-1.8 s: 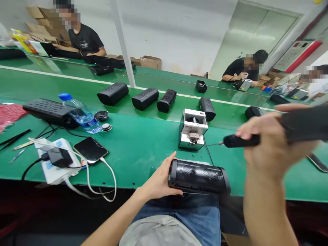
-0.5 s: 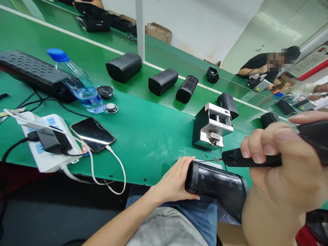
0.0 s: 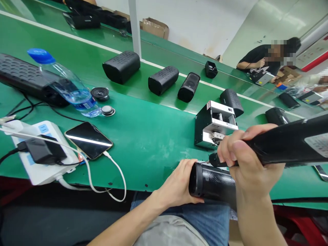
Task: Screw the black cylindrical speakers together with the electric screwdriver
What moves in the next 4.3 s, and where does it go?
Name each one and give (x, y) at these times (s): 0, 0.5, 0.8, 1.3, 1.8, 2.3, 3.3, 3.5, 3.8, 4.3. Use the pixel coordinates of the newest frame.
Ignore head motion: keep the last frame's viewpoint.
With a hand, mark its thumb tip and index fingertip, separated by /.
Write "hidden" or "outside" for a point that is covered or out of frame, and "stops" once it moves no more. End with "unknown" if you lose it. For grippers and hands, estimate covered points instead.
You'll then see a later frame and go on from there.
black cylindrical speaker: (215, 183) (216, 185) (220, 186) stops
black electric screwdriver: (274, 145) (327, 140) outside outside (322, 134) (298, 155) outside outside outside outside
left hand: (205, 206)/(201, 163) (201, 201)/(200, 162) (198, 200)/(198, 161) (199, 201)/(198, 161) (201, 202)/(200, 162) (204, 205)/(201, 163) (199, 202)/(198, 161) stops
right hand: (230, 139)/(248, 138) (259, 136)/(281, 128) outside (292, 110)/(306, 108) unknown

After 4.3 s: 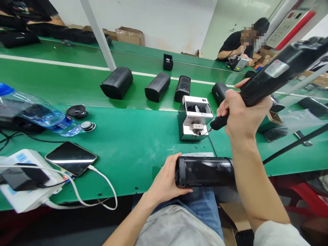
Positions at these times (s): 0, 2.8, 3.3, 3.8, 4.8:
black electric screwdriver: (260, 85) hidden hidden hidden (262, 78)

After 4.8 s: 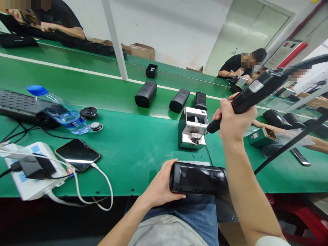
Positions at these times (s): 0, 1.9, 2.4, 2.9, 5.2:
black cylindrical speaker: (199, 179) (197, 180) (198, 182) (199, 183) (191, 181)
black electric screwdriver: (246, 99) (302, 143) outside (282, 99) outside
right hand: (221, 100)/(229, 100) (285, 135)/(300, 127) (291, 131)/(305, 129) (262, 88)/(267, 91) (302, 127)/(317, 124)

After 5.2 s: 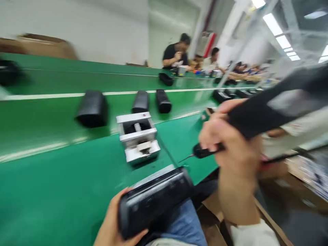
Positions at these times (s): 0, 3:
black cylindrical speaker: (155, 201) (161, 195)
black electric screwdriver: (259, 116) (216, 139)
right hand: (206, 122)/(216, 114) (188, 141)/(196, 141)

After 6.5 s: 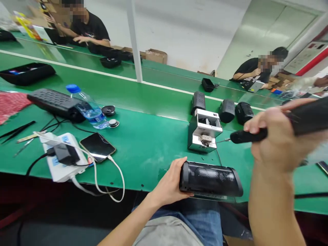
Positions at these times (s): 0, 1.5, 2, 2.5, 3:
black cylindrical speaker: (211, 180) (209, 179) (201, 179) (194, 180) (209, 179)
black electric screwdriver: (292, 123) hidden hidden outside (269, 103)

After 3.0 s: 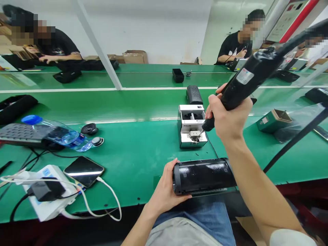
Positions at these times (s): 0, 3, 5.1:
black electric screwdriver: (238, 89) (256, 105) (294, 170)
right hand: (209, 97)/(216, 95) (228, 103)/(236, 99) (258, 166)/(262, 165)

